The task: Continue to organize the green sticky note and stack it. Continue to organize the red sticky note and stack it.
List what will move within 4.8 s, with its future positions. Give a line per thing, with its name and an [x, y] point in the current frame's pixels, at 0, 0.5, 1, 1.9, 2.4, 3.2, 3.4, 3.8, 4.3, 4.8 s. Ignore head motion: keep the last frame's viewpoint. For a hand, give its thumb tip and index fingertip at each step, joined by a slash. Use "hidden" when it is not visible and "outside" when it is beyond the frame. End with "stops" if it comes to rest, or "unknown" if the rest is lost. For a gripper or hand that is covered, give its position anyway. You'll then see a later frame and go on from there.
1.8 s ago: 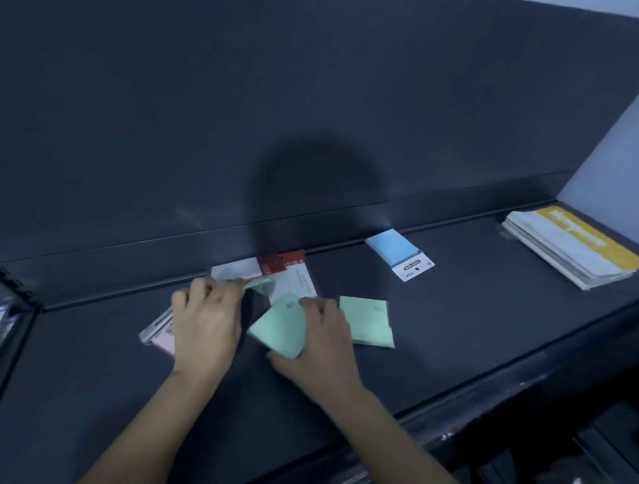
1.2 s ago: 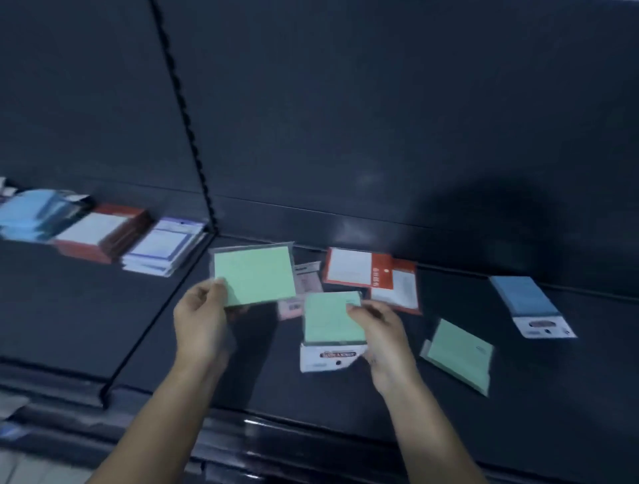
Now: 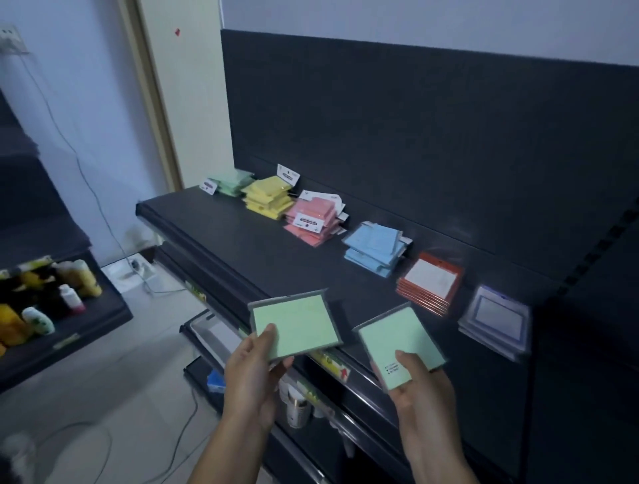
wide green sticky note pack: [295, 324] [257, 177] [209, 152] [199, 123] [202, 130] hidden hidden hidden hidden hidden
square green sticky note pack: [399, 345] [313, 244] [259, 210] [232, 169] hidden hidden hidden hidden hidden hidden
left hand: [275, 327]/[278, 327] [244, 232]/[243, 236] [206, 203]/[213, 205] [222, 173]/[235, 162] [220, 178]/[233, 176] [341, 279]/[359, 271] [416, 373]/[448, 368] outside outside outside
right hand: [393, 353]/[398, 336] [309, 248]/[315, 238] [257, 218]/[263, 203] [235, 166]/[234, 161] [230, 179]/[241, 165] [358, 290]/[374, 268] [456, 442]/[491, 413] outside outside outside

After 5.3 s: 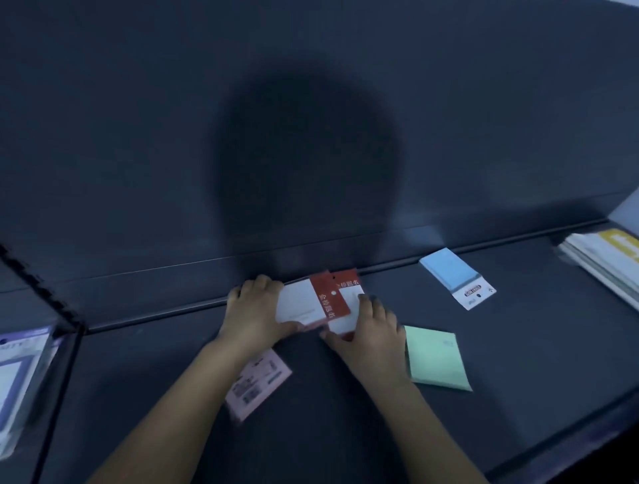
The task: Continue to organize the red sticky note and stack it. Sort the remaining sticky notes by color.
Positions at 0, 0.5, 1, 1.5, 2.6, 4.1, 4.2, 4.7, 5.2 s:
red and white sticky note pack: [309, 301] [315, 306] [306, 264] [58, 389] outside hidden hidden hidden hidden
red and white sticky note pack: [346, 303] [351, 305] [356, 285] [221, 329] outside outside outside outside outside
left hand: [305, 318]/[286, 279] [314, 336]/[283, 289] [285, 276]/[289, 268] [16, 415]/[37, 408] outside outside outside outside outside/[218, 469]
right hand: [322, 325]/[362, 290] [334, 328]/[366, 278] [376, 297]/[379, 277] [238, 353]/[241, 328] outside outside outside outside outside

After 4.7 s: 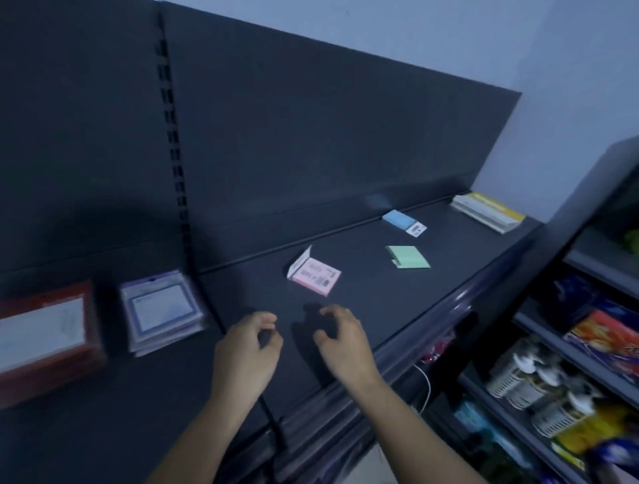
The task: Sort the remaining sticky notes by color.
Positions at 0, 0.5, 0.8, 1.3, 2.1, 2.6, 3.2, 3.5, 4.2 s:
square green sticky note pack: [408, 256] [408, 256] [408, 256] [408, 256] [405, 256] [408, 247] [408, 228] [413, 232] [392, 242]
pink sticky note pack: [315, 274] [315, 274] [315, 274] [314, 268] [364, 246] [368, 244] [411, 250] [418, 250] [397, 258]
left hand: [273, 331]/[275, 315] [351, 318]/[330, 303] [329, 298]/[309, 283] [298, 264]/[300, 259] [364, 234]/[360, 226] [365, 236]/[361, 226] [392, 214]/[401, 222] [414, 226]/[406, 225] [396, 236]/[381, 235]
right hand: [316, 327]/[318, 305] [391, 317]/[387, 294] [374, 307]/[371, 283] [316, 286]/[321, 258] [398, 254]/[390, 233] [398, 240]/[407, 238] [406, 231]/[414, 220] [408, 223]/[408, 206] [394, 228]/[398, 211]

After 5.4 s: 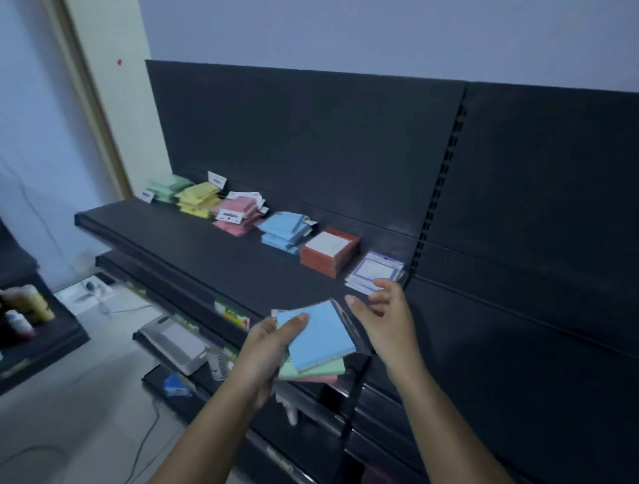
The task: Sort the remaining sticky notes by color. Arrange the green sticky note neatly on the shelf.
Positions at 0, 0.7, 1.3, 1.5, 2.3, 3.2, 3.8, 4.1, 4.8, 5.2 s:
square green sticky note pack: [312, 369] [225, 277] [237, 227] [230, 222] [205, 212] [161, 177] [167, 178] [163, 175] [163, 175] [152, 173]
pink sticky note pack: [318, 379] [257, 291] [227, 247] [219, 240] [225, 207] [236, 202] stops
blue sticky note pack: [316, 334] [246, 257] [297, 208] [294, 220] [302, 222] stops
left hand: [308, 318]/[314, 321] [231, 250]/[230, 247] [229, 231]/[229, 217] [222, 225]/[224, 212] [195, 213]/[206, 202] [153, 174]/[152, 159] [157, 174]/[161, 171] [137, 188]/[139, 183] [143, 186]/[145, 169] [141, 187]/[143, 173]
right hand: [347, 295]/[369, 280] [252, 256]/[244, 269] [300, 203]/[304, 193] [298, 212]/[308, 202] [223, 207]/[219, 208] [241, 201]/[248, 191] [163, 197]/[166, 208] [160, 247]/[164, 228] [144, 182]/[156, 166] [154, 181]/[158, 175]

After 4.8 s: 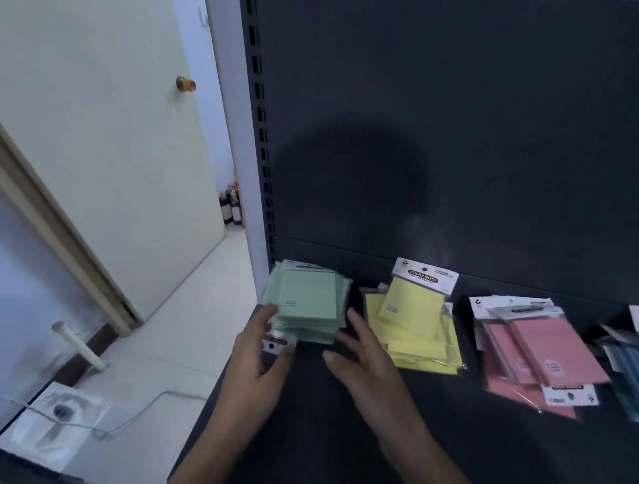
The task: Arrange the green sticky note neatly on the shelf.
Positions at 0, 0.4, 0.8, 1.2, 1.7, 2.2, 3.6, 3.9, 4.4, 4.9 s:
wide green sticky note pack: [305, 290] [305, 290] [305, 290] [305, 290] [305, 352] [416, 452] [407, 463] stops
square green sticky note pack: hidden hidden hidden hidden [318, 299] [318, 299] [293, 418] stops
square green sticky note pack: [309, 292] [300, 306] [303, 412] [296, 417] [296, 417] [296, 417] hidden hidden hidden hidden
wide green sticky note pack: hidden hidden hidden hidden [280, 312] [280, 312] [280, 312] [280, 312] [287, 304] [323, 366]
left hand: [290, 344]/[284, 302] [296, 353]/[287, 315] [286, 404]/[288, 379] [280, 339]/[276, 307] [263, 346]/[259, 355] [374, 475]/[382, 443] [278, 407]/[288, 381] [282, 398]/[282, 368] [282, 339]/[268, 300] [291, 373]/[286, 341]
right hand: [321, 352]/[340, 303] [325, 332]/[327, 311] [326, 420]/[329, 400] [310, 349]/[326, 308] [334, 369]/[345, 363] [440, 476]/[441, 410] [301, 408]/[313, 364] [311, 394]/[317, 360] [305, 332]/[323, 304] [338, 375]/[357, 346]

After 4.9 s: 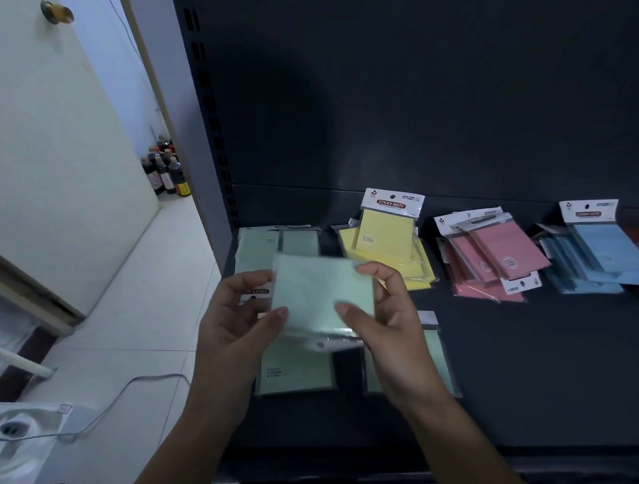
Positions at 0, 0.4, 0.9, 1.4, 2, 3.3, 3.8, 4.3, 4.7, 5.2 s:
wide green sticky note pack: [323, 296] [424, 327] [438, 323] [414, 351] [397, 358] stops
bunch of narrow green sticky note packs: [278, 245] [278, 245] [278, 245] [278, 245] [278, 245] [382, 283] [526, 347] [532, 366] [523, 369] [526, 366]
left hand: [289, 313]/[275, 283] [393, 365]/[371, 302] [434, 323]/[417, 316] [389, 332]/[380, 298] [296, 291]/[281, 261] [355, 281]/[354, 246] [497, 305]/[507, 277] [505, 354]/[502, 335] [490, 354]/[486, 333] [264, 292]/[252, 268]
right hand: [333, 305]/[348, 274] [434, 333]/[452, 298] [431, 329]/[433, 283] [432, 354]/[436, 319] [359, 313]/[351, 284] [406, 285]/[399, 264] [534, 340]/[525, 325] [532, 362]/[527, 327] [524, 341]/[525, 314] [314, 291]/[304, 261]

